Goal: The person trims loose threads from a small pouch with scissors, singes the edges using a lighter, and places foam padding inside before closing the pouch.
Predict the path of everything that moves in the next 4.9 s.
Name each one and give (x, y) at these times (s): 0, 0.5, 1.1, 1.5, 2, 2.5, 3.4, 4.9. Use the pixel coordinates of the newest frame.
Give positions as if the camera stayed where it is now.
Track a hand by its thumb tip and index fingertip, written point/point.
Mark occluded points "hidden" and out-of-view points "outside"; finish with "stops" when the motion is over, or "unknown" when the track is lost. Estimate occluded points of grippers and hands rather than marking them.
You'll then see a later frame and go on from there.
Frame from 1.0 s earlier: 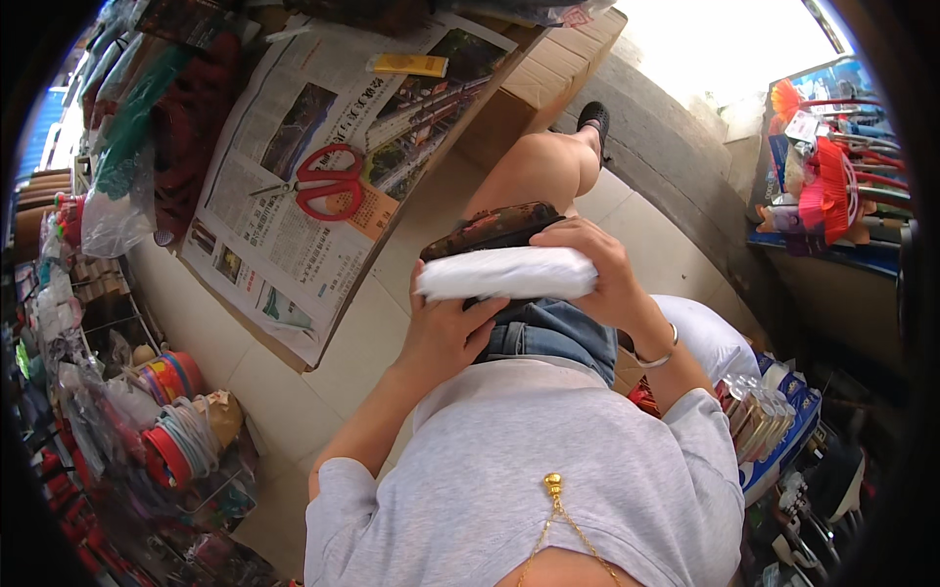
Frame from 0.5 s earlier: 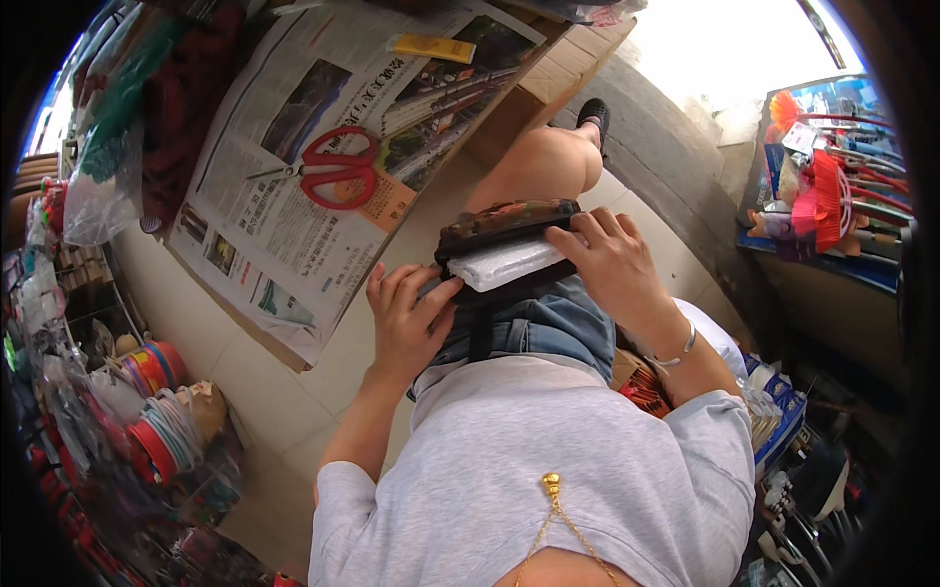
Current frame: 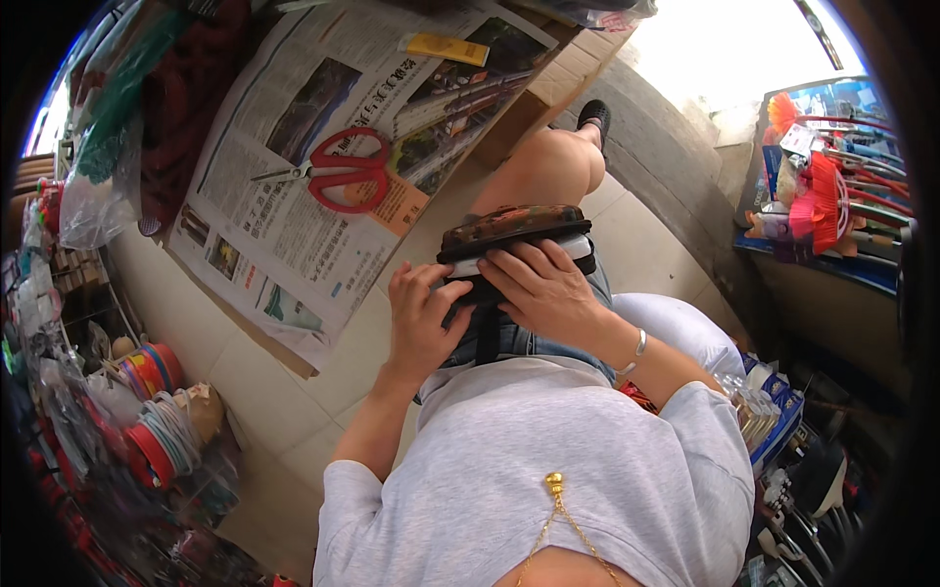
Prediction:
camouflage zip pouch: (514, 247) (517, 244) (518, 244) (509, 253) (502, 246) (504, 248) (500, 244) (525, 274)
white foam padding: (514, 257) (518, 243) (523, 235) (506, 250) hidden hidden hidden hidden
left hand: (465, 306)/(463, 284) (488, 287)/(466, 243) (485, 278)/(460, 244) (471, 293)/(472, 226) (544, 279)/(565, 227) (546, 280)/(566, 236) (565, 253)/(569, 231) (456, 256)/(474, 233)
right hand: (510, 306)/(485, 265) (541, 292)/(530, 255) (597, 241)/(590, 217) (572, 235)/(558, 227) (561, 247)/(552, 245) (568, 253)/(564, 266) (552, 279)/(577, 236) (579, 289)/(601, 264)

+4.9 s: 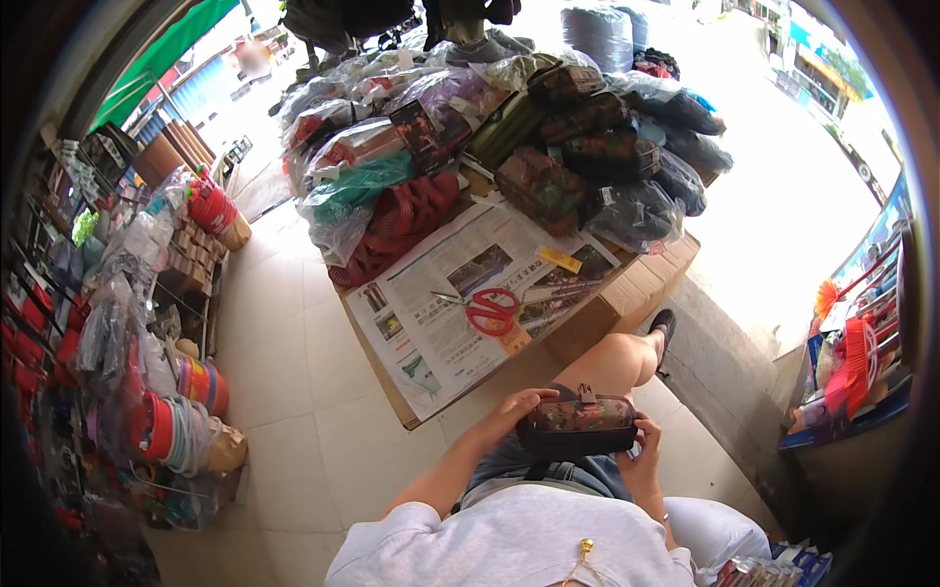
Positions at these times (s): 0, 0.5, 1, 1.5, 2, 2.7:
camouflage zip pouch: (579, 424) (590, 429) (650, 353) (668, 237) (578, 178) (373, 180)
left hand: (535, 395)/(550, 390) (562, 426)/(577, 393) (651, 340)/(669, 296) (626, 199)/(617, 191) (476, 205)/(490, 204) (316, 231)/(348, 233)
right hand: (617, 446)/(636, 423) (640, 431)/(645, 401) (660, 332)/(657, 305) (700, 259)/(673, 250) (657, 207)/(574, 200) (386, 177)/(383, 189)

